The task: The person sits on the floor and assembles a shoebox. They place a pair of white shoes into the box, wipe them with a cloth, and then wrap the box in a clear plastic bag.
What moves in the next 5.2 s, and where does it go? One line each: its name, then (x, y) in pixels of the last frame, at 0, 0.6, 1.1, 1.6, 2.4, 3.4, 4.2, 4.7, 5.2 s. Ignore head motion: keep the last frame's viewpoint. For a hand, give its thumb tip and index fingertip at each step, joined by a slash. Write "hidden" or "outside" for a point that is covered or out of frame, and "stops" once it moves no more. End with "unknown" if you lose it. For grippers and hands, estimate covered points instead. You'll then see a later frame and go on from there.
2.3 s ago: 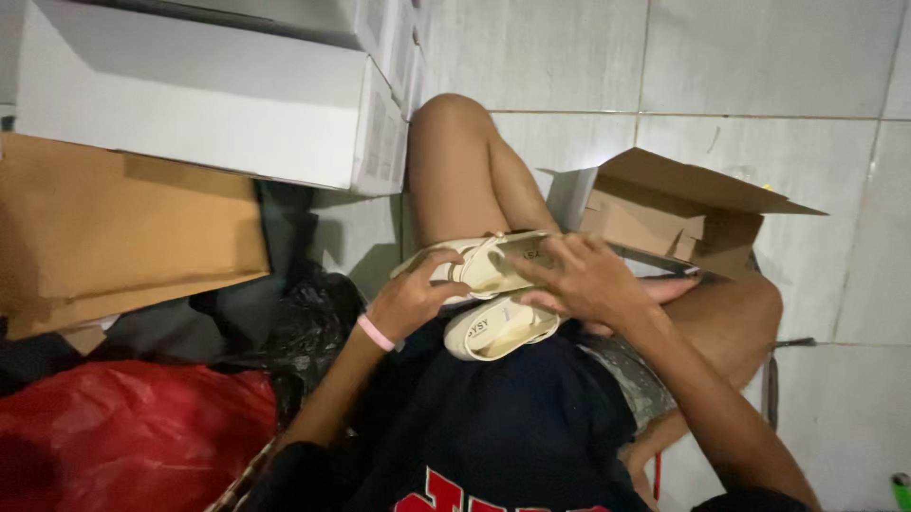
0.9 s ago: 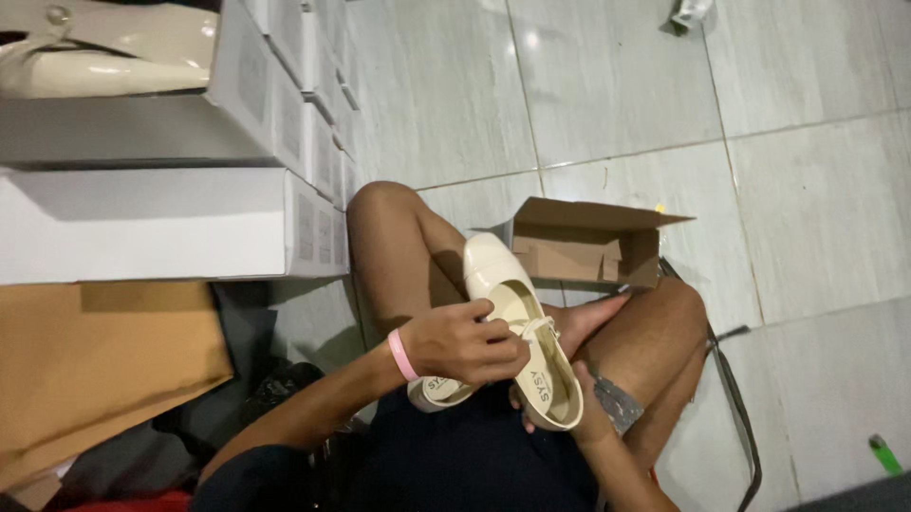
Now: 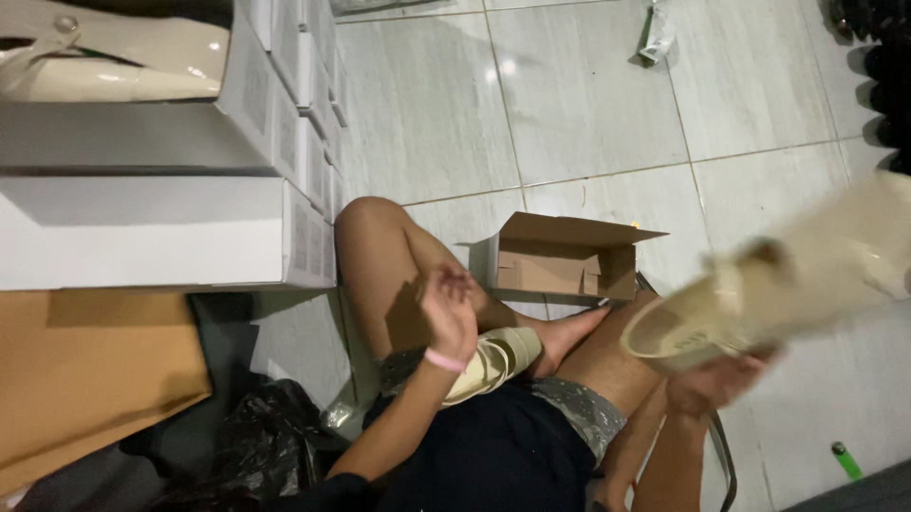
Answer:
cream strapped flat shoe: (776, 284) (564, 313) (694, 253) (647, 307) (655, 251) (608, 257) (590, 267) (565, 263) (587, 264)
left hand: (435, 270)/(448, 266) (416, 225)/(452, 222) (454, 250)/(466, 253) (599, 387)/(608, 354) (655, 301)/(658, 249) (640, 309)/(622, 265) (596, 323)/(603, 274) (583, 298)/(600, 254) (581, 335)/(596, 283)
right hand: (676, 333)/(701, 306) (538, 349)/(563, 304) (678, 307)/(655, 287) (667, 330)/(640, 291) (653, 306)/(631, 263) (623, 314)/(594, 282) (625, 305)/(589, 267) (604, 309)/(567, 276) (618, 308)/(568, 274)

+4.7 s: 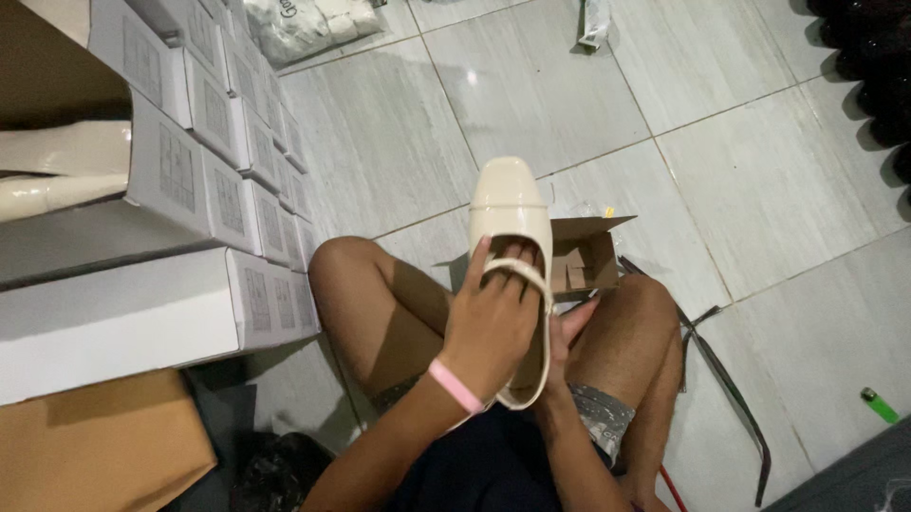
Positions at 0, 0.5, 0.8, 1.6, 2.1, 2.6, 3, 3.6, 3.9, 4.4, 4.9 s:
cream strapped flat shoe: (511, 273) (530, 268) (528, 269) (546, 264) (540, 265) (539, 266) (542, 265) (553, 261) (543, 263) (536, 263) (562, 268)
left hand: (526, 306)/(532, 260) (527, 343)/(531, 290) (539, 332)/(523, 289) (524, 410)/(537, 362) (520, 369)/(533, 325) (530, 343)/(520, 338) (497, 354)/(479, 297) (552, 401)/(522, 314) (568, 363)/(526, 275) (571, 399)/(511, 295) (511, 383)/(488, 367)
right hand: (562, 309)/(523, 283) (578, 305)/(526, 280) (568, 309)/(531, 287) (595, 301)/(546, 278) (596, 307)/(543, 276) (582, 311)/(543, 288) (582, 309)/(536, 286) (591, 309)/(546, 286) (576, 314)/(542, 286) (583, 314)/(537, 290) (592, 321)/(553, 290)

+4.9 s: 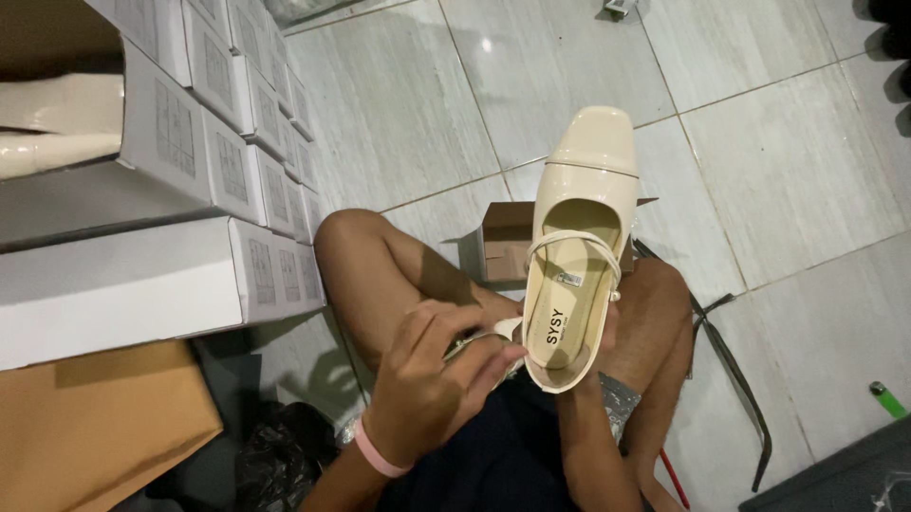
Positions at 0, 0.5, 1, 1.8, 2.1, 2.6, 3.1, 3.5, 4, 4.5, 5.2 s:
cream strapped flat shoe: (581, 247) (547, 250) (460, 286) (416, 287) (506, 295) (488, 294) stops
dark grey cloth: hidden hidden hidden outside (607, 498) outside (790, 450) (796, 456) (762, 466) outside outside
left hand: (523, 366)/(498, 349) (536, 325)/(569, 270) (523, 407)/(500, 354) (448, 339)/(445, 317) (531, 346)/(539, 329) outside (696, 492)/(772, 472) (681, 447)/(728, 468) (699, 456)/(720, 438) outside (634, 428)/(654, 413)
right hand: (606, 302)/(567, 268) (591, 303)/(560, 266) (521, 291)/(499, 273) (724, 488)/(737, 491) outside outside (672, 506)/(694, 487) (691, 489)/(735, 463) (637, 506)/(641, 511) outside outside

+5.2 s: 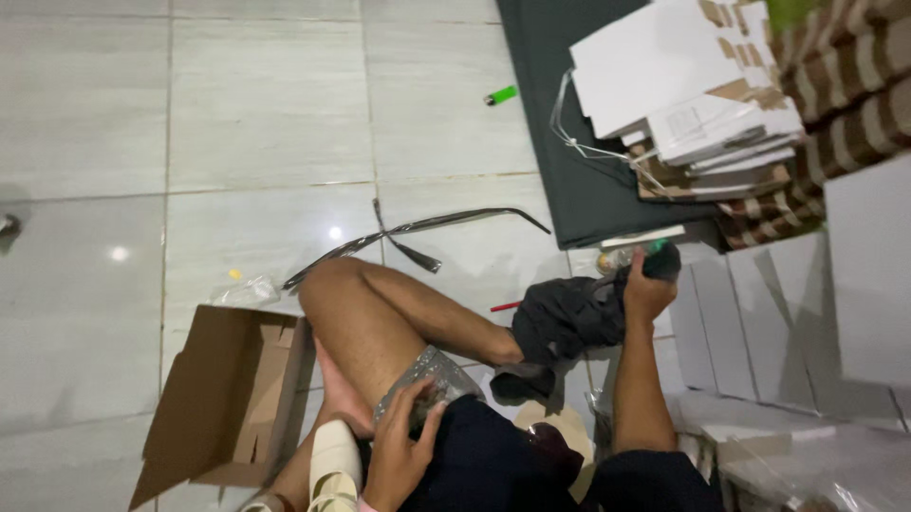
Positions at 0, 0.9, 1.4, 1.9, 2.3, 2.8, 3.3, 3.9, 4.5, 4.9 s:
cream strapped flat shoe: (265, 505) outside outside outside outside outside outside outside outside outside
dark grey cloth: (576, 316) (495, 311) (471, 303) (471, 336) (371, 465) (378, 427) (380, 423) (387, 421) (388, 415) (388, 408)
clear bottle with green cap: (629, 256) (498, 268) (419, 276) (386, 303) stops
left hand: (438, 406)/(429, 379) outside outside outside outside outside outside outside stops
right hand: (637, 246)/(665, 245) (499, 210)/(527, 198) (432, 230)/(451, 222) (461, 279)/(480, 258) outside outside/(327, 502) outside/(325, 508) outside outside/(342, 508) outside/(335, 508)

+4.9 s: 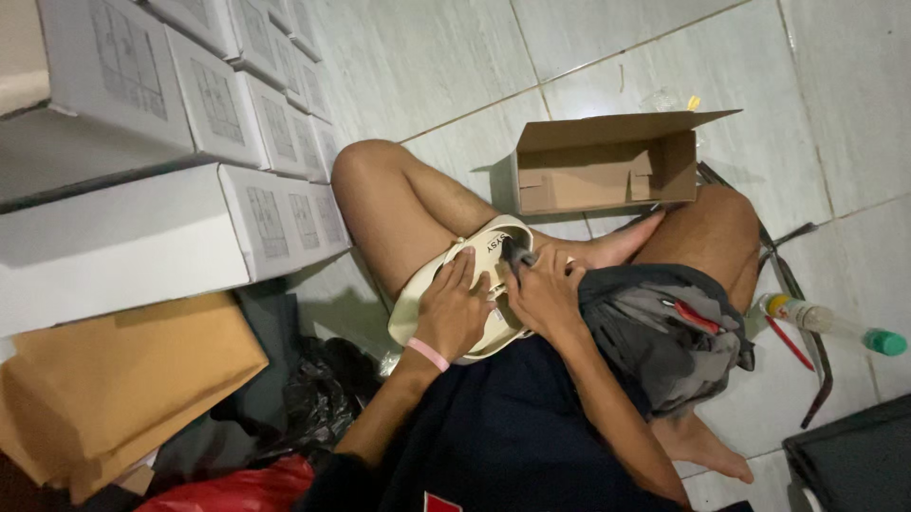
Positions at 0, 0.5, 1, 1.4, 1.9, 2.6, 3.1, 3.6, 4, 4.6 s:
cream strapped flat shoe: (454, 277) (459, 271) (456, 272) (449, 282) (448, 261) (463, 280) (415, 271) (366, 290) stops
cream strapped flat shoe: (498, 327) (498, 327) (498, 327) (498, 327) (498, 327) (498, 327) (498, 327) (477, 324) (464, 368) (377, 317)
dark grey cloth: (663, 333) (664, 333) (663, 327) (678, 322) (670, 319) (677, 301) stops
left hand: (492, 304)/(481, 274) (496, 299)/(492, 267) (493, 297)/(490, 273) (489, 299)/(483, 280) (463, 279)/(449, 285) (438, 251)/(463, 270) (477, 288)/(470, 276) (393, 334)/(428, 342) (432, 372)/(437, 354) (398, 353)/(349, 324)
right hand: (504, 278)/(520, 277) (506, 279)/(518, 271) (511, 257)/(521, 250) (600, 270)/(603, 251) (724, 284)/(724, 274) (580, 258)/(570, 236) (569, 249)/(567, 236) (567, 233)/(570, 260) (627, 273)/(582, 291) (527, 226)/(506, 185)

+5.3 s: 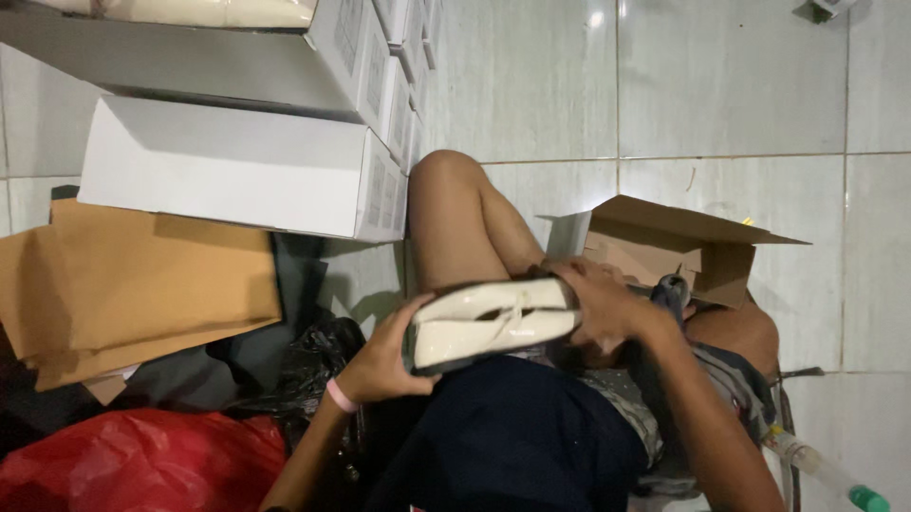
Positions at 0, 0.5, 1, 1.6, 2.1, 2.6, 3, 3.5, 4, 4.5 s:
cream strapped flat shoe: (492, 299) (507, 310) (558, 310) (744, 242) (744, 237) (731, 236) (726, 214) (722, 208) (726, 204) (699, 188)
cream strapped flat shoe: (494, 337) (501, 348) (540, 350) (696, 270) (694, 267) (689, 261) (678, 237) (677, 231) (679, 230) (657, 218)
open cardboard shoebox: (662, 253) (662, 253) (662, 253) (662, 253) (669, 246) (667, 244) (652, 216) (654, 209) (653, 209) (639, 205)
dark grey cloth: (705, 384) (705, 384) (705, 384) (705, 384) (705, 384) (705, 384) (705, 384) (717, 401) (728, 415) (728, 415)
left hand: (438, 381)/(430, 290) (426, 373)/(431, 305) (456, 371)/(464, 294) (602, 272)/(637, 205) (592, 273)/(632, 203) (589, 261)/(627, 200) (579, 237)/(608, 169) (580, 235)/(603, 165) (573, 226)/(601, 164) (558, 203)/(585, 160)
right hand: (577, 351)/(549, 266) (571, 365)/(572, 286) (609, 376)/(626, 301) (726, 316)/(768, 245) (725, 311)/(759, 240) (723, 308)/(750, 238) (704, 284)/(770, 239) (737, 418)/(750, 406) (722, 265)/(760, 206) (709, 261)/(739, 207)

